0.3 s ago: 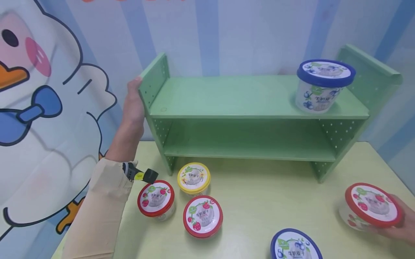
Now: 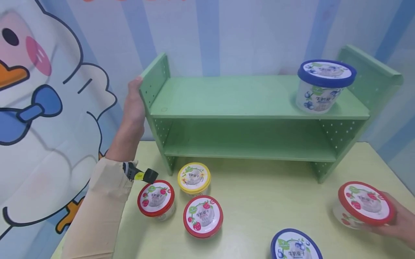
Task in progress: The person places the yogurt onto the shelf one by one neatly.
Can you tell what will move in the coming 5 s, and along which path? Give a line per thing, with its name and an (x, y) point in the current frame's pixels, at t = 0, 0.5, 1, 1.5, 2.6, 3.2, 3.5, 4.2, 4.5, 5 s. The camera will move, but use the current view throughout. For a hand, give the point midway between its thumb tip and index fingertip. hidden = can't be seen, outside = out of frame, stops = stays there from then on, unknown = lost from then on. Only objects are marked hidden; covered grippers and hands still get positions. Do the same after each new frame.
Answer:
strawberry yogurt cup with red lid: (362, 206) (349, 199) (350, 195) (353, 188) (347, 178) (335, 172) (329, 169) (310, 155) (304, 147) (300, 140)
right hand: (350, 199) (337, 193) (337, 187) (341, 182) (334, 173) (323, 169) (318, 167) (301, 155) (297, 149) (294, 141)

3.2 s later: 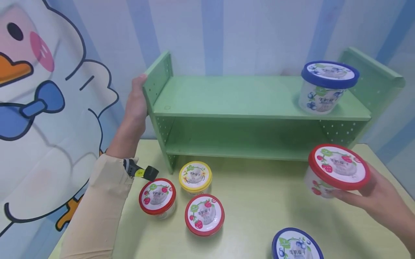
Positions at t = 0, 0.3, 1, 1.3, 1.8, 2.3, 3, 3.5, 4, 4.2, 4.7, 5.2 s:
strawberry yogurt cup with red lid: (337, 172) (330, 169) (312, 155) (307, 147) (302, 140) (297, 132) (292, 124) (286, 116) (281, 108) (281, 106) (276, 98) (272, 95)
right hand: (324, 170) (319, 167) (303, 155) (299, 149) (296, 141) (293, 134) (287, 128) (282, 120) (277, 113) (277, 110) (273, 103) (268, 100)

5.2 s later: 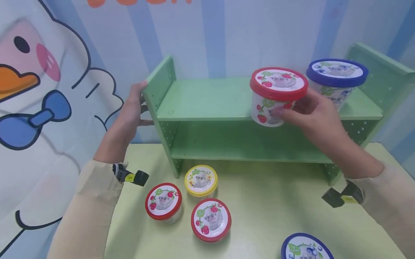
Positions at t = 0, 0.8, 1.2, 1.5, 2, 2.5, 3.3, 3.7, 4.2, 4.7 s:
strawberry yogurt cup with red lid: (276, 96) (269, 91) (266, 91) (264, 90) (263, 89) stops
right hand: (272, 101) (265, 96) (263, 95) (262, 94) (260, 93) (259, 91) (263, 90) (267, 88) (275, 92) (283, 102)

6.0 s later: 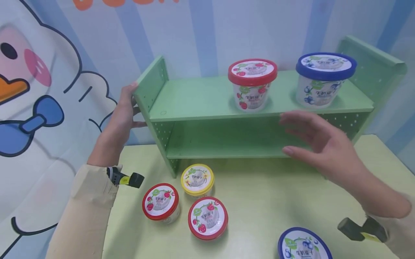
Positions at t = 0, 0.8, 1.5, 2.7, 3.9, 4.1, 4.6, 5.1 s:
blueberry yogurt cup with blue lid: (303, 250) (303, 250) (303, 250) (303, 250) (297, 249) (296, 249) (295, 248) (296, 235)
right hand: (278, 134) (280, 180) (286, 206) (297, 233) (289, 239) (288, 239) (287, 239) (291, 223)

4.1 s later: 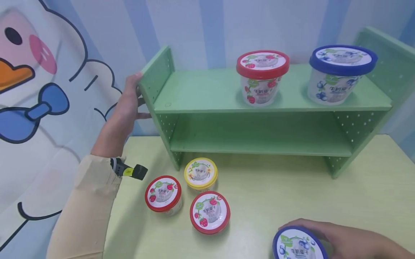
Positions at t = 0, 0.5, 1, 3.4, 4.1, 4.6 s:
blueberry yogurt cup with blue lid: (299, 249) (298, 248) (300, 235) hidden (239, 142) (222, 125)
right hand: (291, 238) (289, 238) (295, 223) unknown

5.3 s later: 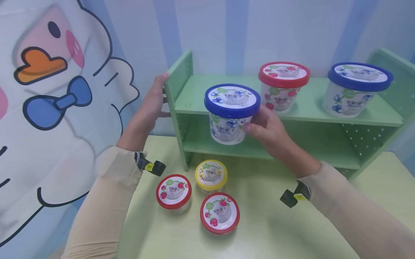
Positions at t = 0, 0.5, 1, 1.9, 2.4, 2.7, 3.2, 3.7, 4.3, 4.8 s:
blueberry yogurt cup with blue lid: (231, 112) (224, 99) (216, 92) (211, 89) (205, 88) (201, 85) stops
right hand: (236, 113) (230, 102) (221, 94) (215, 91) (217, 86) (216, 86) (216, 90) (223, 106) (232, 129) (236, 149)

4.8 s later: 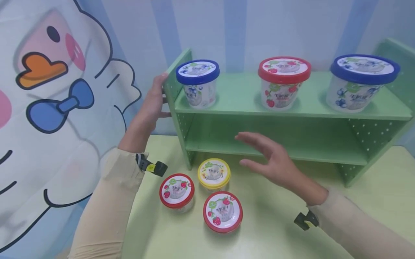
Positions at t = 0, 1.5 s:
right hand: (237, 148) (239, 193)

